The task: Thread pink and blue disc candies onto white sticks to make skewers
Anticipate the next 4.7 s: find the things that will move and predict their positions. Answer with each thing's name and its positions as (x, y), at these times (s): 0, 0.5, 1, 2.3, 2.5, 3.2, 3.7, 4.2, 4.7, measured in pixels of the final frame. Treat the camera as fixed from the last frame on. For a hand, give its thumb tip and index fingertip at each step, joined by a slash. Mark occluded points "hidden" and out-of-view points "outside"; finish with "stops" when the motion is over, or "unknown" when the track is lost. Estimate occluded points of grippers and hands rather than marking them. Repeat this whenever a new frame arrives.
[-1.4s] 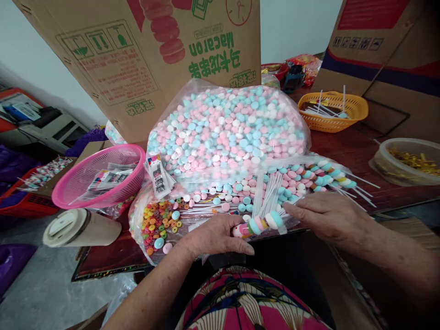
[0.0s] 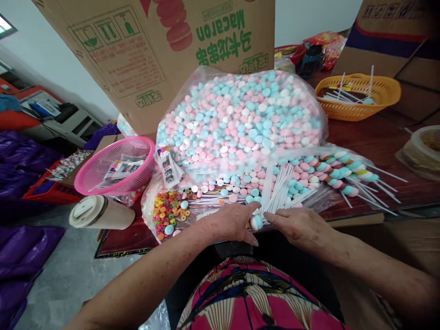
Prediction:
pastel candy skewer: (253, 222) (243, 212) (243, 214) (245, 227) (248, 224) (241, 215) (243, 213) (238, 216) (225, 221)
clear printed candy wrapper: (249, 223) (233, 215) (240, 214) (247, 226) (249, 224) (242, 215) (242, 215) (237, 217) (226, 220)
left hand: (257, 247)/(261, 207) (226, 232)/(224, 221) (230, 209)/(231, 206) (243, 254)/(245, 241) (259, 254)/(248, 240) (237, 221)/(233, 208) (250, 223)/(239, 209) (244, 219)/(247, 209) (233, 206)/(235, 210)
right hand: (282, 222)/(264, 219) (291, 211)/(270, 207) (269, 225)/(281, 243) (287, 222)/(272, 219) (279, 227)/(267, 227) (276, 223)/(267, 225) (269, 216)/(263, 220) (256, 211)/(263, 221) (241, 205)/(241, 205)

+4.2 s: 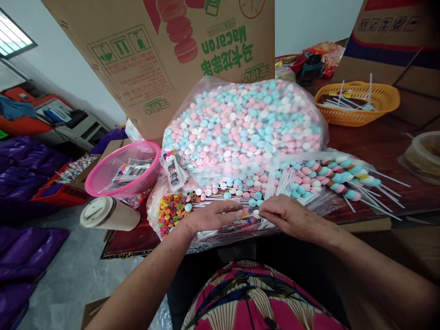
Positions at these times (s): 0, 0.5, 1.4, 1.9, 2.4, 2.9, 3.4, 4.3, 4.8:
pastel candy skewer: (242, 217) (229, 222) (204, 270) (196, 264) (189, 258) (194, 260) (202, 253) (200, 248) (200, 245)
clear printed candy wrapper: (241, 218) (230, 221) (204, 268) (212, 238) (189, 255) (194, 255) (202, 250) (200, 246) (199, 243)
left hand: (248, 220)/(251, 211) (237, 207)/(239, 212) unknown
right hand: (260, 213)/(267, 222) (245, 206)/(244, 207) (222, 238)/(208, 234) (213, 224)/(223, 234) (226, 193)/(224, 194) (207, 228)/(187, 236) (226, 201)/(224, 204) (220, 228)/(224, 238) (228, 196)/(227, 202)

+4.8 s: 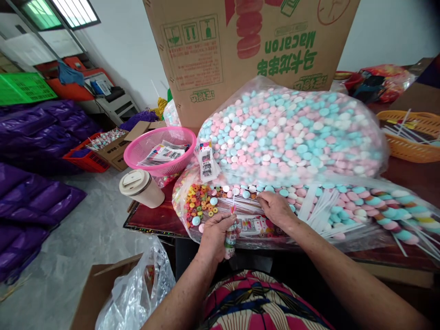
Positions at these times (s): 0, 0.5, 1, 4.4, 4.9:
pastel candy skewer: (230, 238) (240, 238) (242, 245) hidden hidden
clear printed candy wrapper: (230, 237) (241, 235) (242, 243) hidden hidden
gold twist tie: (253, 213) (246, 210) (242, 218) hidden hidden
clear printed candy wrapper: (252, 225) hidden hidden (263, 223) (262, 212)
left hand: (237, 216)/(232, 218) (250, 219)/(247, 217) (251, 222)/(251, 221) (265, 224)/(261, 221) (257, 209)/(255, 215)
right hand: (260, 197)/(257, 204) (251, 220)/(242, 209) (249, 220)/(248, 225) unknown

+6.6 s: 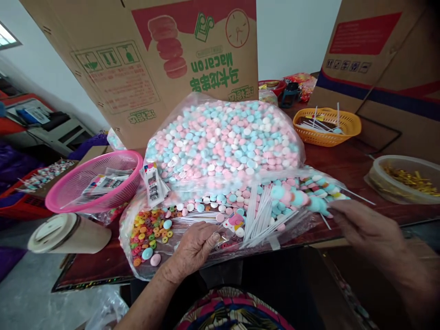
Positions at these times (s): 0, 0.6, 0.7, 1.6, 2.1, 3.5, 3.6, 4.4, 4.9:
pastel candy skewer: (299, 199) (273, 226) (269, 228) (253, 239) (241, 250) (241, 237) (241, 236) (206, 249) (190, 262)
clear printed candy wrapper: (225, 229) (226, 241) (226, 241) (235, 240) (235, 251) hidden hidden (205, 249) (191, 260)
left hand: (217, 235)/(226, 232) (217, 245)/(222, 254) (217, 244)/(218, 258) (236, 252)/(235, 230) (252, 283)/(248, 231) (242, 253)/(240, 243) (244, 265)/(241, 233) (203, 239)/(208, 256) (197, 255)/(202, 264)
right hand: (333, 213)/(324, 208) (323, 229)/(302, 228) (324, 228)/(302, 229) (290, 240)/(284, 245) (275, 247)/(272, 255) (249, 253)/(246, 258) (249, 249)/(246, 255) (205, 259)/(209, 255) (196, 242)/(205, 245)

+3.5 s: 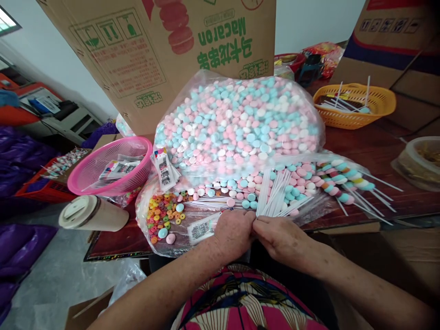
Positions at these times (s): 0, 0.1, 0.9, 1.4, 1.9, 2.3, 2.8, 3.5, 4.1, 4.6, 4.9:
pastel candy skewer: (252, 219) (252, 219) (218, 230) (203, 241) (180, 270) (203, 251) (178, 236) (179, 246) (181, 257) stops
clear printed candy wrapper: hidden hidden (218, 230) (204, 239) (181, 267) (203, 251) (178, 236) (180, 245) (181, 255) stops
left hand: (254, 234)/(251, 225) (256, 245)/(253, 216) (216, 220)/(220, 236) (210, 234)/(215, 243) (194, 238)/(195, 251) (200, 262)/(200, 262) (183, 237)/(188, 238) (204, 261)/(208, 260) (189, 234)/(191, 239) (188, 233)/(190, 236) (186, 233)/(188, 237)
right hand: (261, 234)/(258, 239) (262, 231)/(258, 236) (218, 238)/(221, 235) (209, 223)/(217, 226) (198, 220)/(195, 215) (209, 259)/(213, 265) (225, 215)/(233, 223) (210, 258)/(216, 262) (217, 205)/(218, 208) (219, 203)/(219, 207) (218, 206)/(218, 208)

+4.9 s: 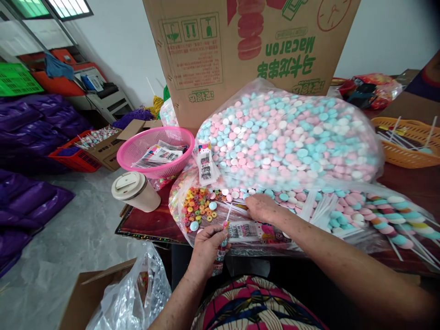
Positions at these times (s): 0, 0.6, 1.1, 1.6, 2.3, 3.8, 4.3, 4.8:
pastel candy skewer: (220, 252) (222, 253) (224, 247) (231, 238) (236, 248) (260, 207) (324, 233) hidden
clear printed candy wrapper: (221, 250) (222, 252) (224, 245) (231, 237) (236, 246) (260, 208) (324, 233) hidden
gold twist tie: hidden hidden (246, 211) (250, 217) (238, 220) hidden hidden hidden
left hand: (229, 230)/(227, 234) (230, 229)/(226, 230) (232, 223)/(228, 224) (238, 215)/(232, 217) (243, 226)/(241, 231) unknown
right hand: (253, 211)/(251, 213) (248, 207)/(246, 211) (253, 211)/(254, 215) (258, 208)/(258, 213) (243, 222)/(232, 202) (263, 225)/(277, 234) (328, 241)/(313, 234) (381, 270)/(376, 267)

